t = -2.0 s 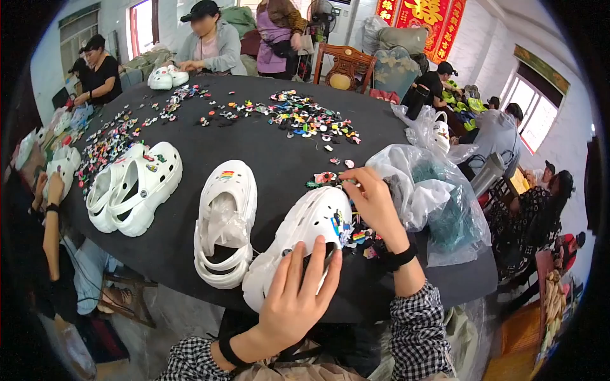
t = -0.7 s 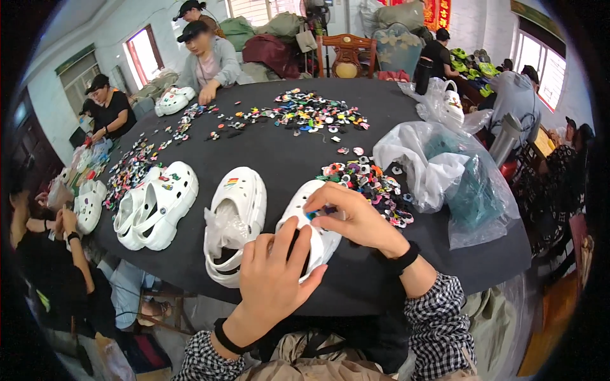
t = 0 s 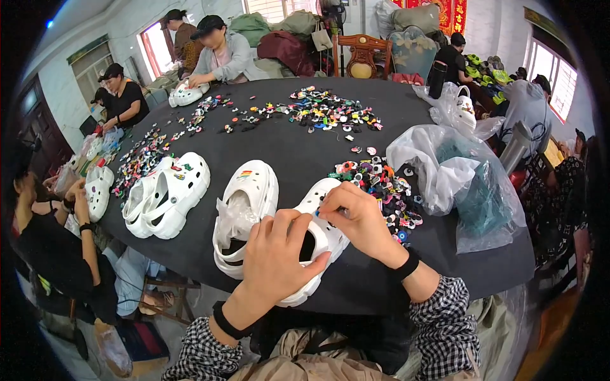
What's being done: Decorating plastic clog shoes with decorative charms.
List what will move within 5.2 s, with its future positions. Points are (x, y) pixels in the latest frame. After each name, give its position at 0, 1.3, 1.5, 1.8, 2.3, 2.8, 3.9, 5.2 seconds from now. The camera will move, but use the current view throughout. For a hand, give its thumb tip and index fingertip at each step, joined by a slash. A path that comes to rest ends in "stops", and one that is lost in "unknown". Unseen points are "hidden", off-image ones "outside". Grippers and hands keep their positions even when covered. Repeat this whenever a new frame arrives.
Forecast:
white clog: (313, 233) (307, 246) (307, 246) (307, 244) (306, 232) (312, 236) (315, 239) (293, 249)
blue charm: (317, 213) (332, 223) (333, 223) (328, 219) (345, 204) hidden hidden hidden
green and blue charm: hidden (315, 196) (315, 196) (315, 196) (315, 196) (308, 189) (314, 193) (349, 184)
left hand: (320, 253)/(308, 219) (315, 220)/(314, 217) (314, 221)/(314, 218) (309, 226)/(308, 222) (281, 213)/(285, 198) (289, 213)/(295, 199) (289, 220)/(303, 201) (272, 230)/(281, 216)
right hand: (325, 216)/(327, 212) (337, 223)/(334, 218) (338, 222)/(339, 219) (338, 225)/(338, 219) (347, 209)/(349, 199) (322, 192)/(310, 176) (336, 186)/(325, 177) (358, 185)/(353, 178)

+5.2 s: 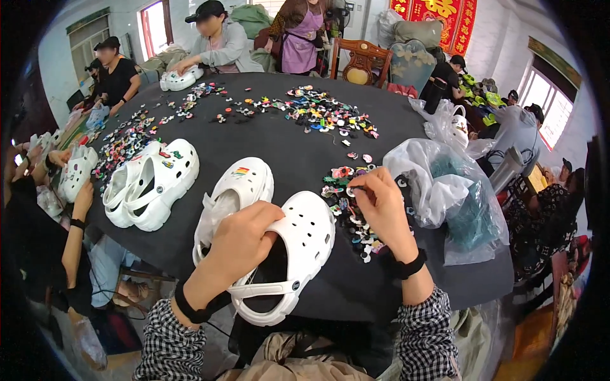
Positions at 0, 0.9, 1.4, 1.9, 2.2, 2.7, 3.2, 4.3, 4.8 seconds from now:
white clog: (288, 252) (276, 246) (235, 209) (251, 191) stops
left hand: (269, 231)/(279, 217) (246, 227)/(260, 206) (203, 188)/(215, 170) (213, 174)/(224, 147) (318, 241)/(342, 197) (379, 222)/(385, 195) (325, 183)/(332, 180) (348, 208)/(333, 181) (352, 214)/(364, 177)
right hand: (358, 193)/(354, 185) (341, 217)/(337, 191) (362, 197)/(356, 186) (395, 210)/(388, 190) (404, 192)/(404, 186) (400, 185)/(397, 175) (408, 199)/(408, 196) (393, 225)/(393, 196) (376, 209)/(374, 186)

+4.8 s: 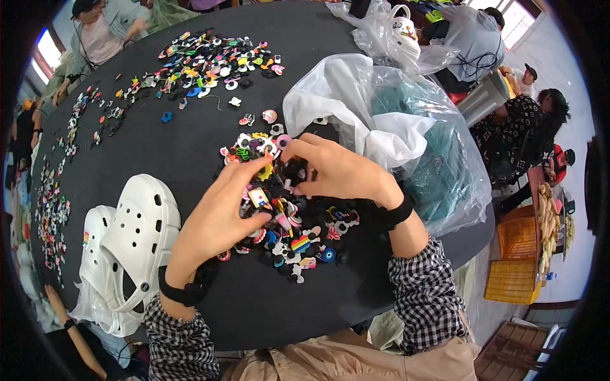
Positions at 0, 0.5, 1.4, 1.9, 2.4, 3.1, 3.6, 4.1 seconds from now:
handful of colorful charms: (272, 179) (248, 160) (257, 163) hidden hidden hidden hidden hidden
left hand: (264, 217)/(265, 158) (239, 171)/(227, 137) (320, 273)/(336, 252) (265, 210)/(271, 191) (266, 229)/(240, 178) (276, 210)/(269, 167) (277, 196)/(271, 160) (258, 166)/(247, 138)
right hand: (298, 190)/(285, 159) (298, 184)/(281, 175) (347, 170)/(349, 156) (324, 172)/(318, 145) (335, 185)/(336, 154) (359, 250)/(339, 203) (340, 209)/(325, 187) (345, 152)/(333, 133)

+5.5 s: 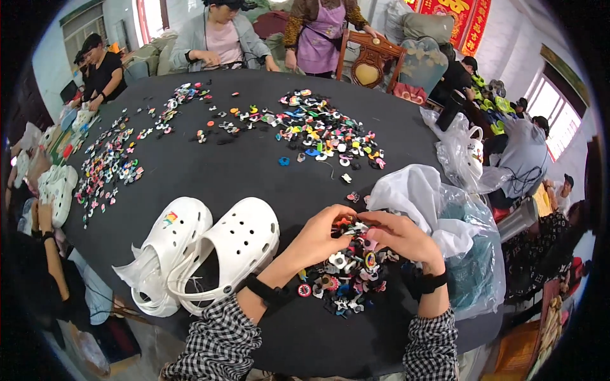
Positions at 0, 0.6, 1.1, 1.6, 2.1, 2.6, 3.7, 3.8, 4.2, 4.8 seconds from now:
white plastic bag: (419, 202) (423, 202) (448, 210) (441, 201) (433, 203) stops
handful of colorful charms: (351, 231) (351, 229) (340, 213) (336, 208) (351, 221) (340, 247) (355, 225) (354, 226) (357, 227) (360, 223)
left hand: (349, 238)/(352, 213) (347, 240)/(353, 225) (333, 218)/(339, 205) (323, 209)/(334, 197) (342, 216)/(354, 207) (334, 271)/(316, 228) (342, 230)/(348, 205) (341, 230)/(348, 205) (334, 230)/(354, 201) (347, 272)/(362, 246)
right hand: (368, 233)/(359, 219) (396, 216)/(398, 193) (427, 206)/(437, 186) (398, 218)/(393, 204) (388, 230)/(387, 220) (351, 267)/(351, 227) (377, 242)/(367, 221) (376, 243)/(366, 222) (379, 238)/(371, 221) (403, 246)/(403, 235)

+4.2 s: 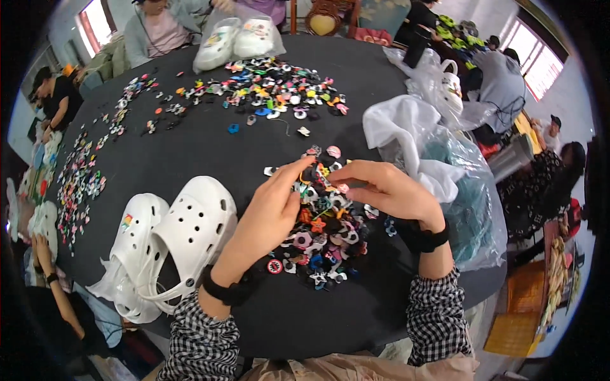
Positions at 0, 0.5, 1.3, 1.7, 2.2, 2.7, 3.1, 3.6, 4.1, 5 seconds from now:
left hand: (296, 193)/(311, 156) (317, 239)/(329, 207) (355, 297)/(362, 274) (362, 292)/(373, 268) (296, 264)/(304, 248) (313, 258)/(311, 246) (310, 244)/(308, 233) (290, 246)/(272, 214) (283, 251)/(281, 222) (293, 226)/(293, 219)
right hand: (350, 194)/(336, 176) (383, 198)/(381, 185) (369, 224)/(361, 208) (335, 207)/(324, 184) (362, 212)/(351, 197) (349, 231)/(331, 212) (346, 215)/(333, 202) (337, 213)/(324, 200) (345, 213)/(336, 204) (341, 198)/(334, 186)

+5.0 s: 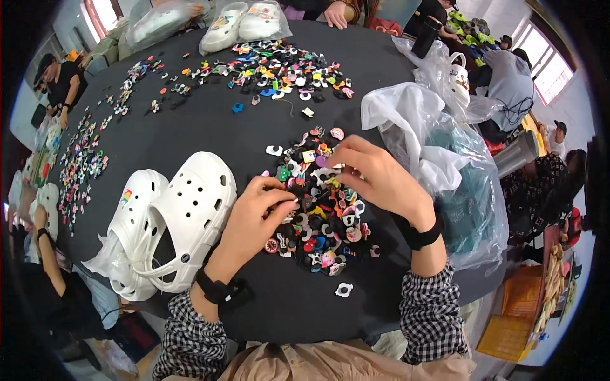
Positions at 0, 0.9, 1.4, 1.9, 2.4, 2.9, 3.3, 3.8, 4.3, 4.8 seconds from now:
pink eyeball charm: hidden (295, 196) (301, 189) (344, 154) (364, 161) (358, 174) hidden hidden hidden hidden
left hand: (291, 206)/(292, 200) (294, 208)/(293, 196) (292, 211)/(291, 199) (275, 211)/(278, 197) (264, 256)/(262, 236) (266, 247)/(262, 232) (271, 221)/(269, 193) (287, 238)/(297, 212) (294, 248)/(302, 216) (292, 242)/(297, 214)
right hand: (340, 179)/(334, 166) (300, 203)/(300, 188) (308, 195)/(309, 180) (346, 159)/(351, 144) (360, 168)/(359, 159) (358, 166)/(357, 163) (335, 185)/(332, 177) (358, 169)/(350, 165) (337, 164)/(334, 148) (343, 170)/(342, 161)

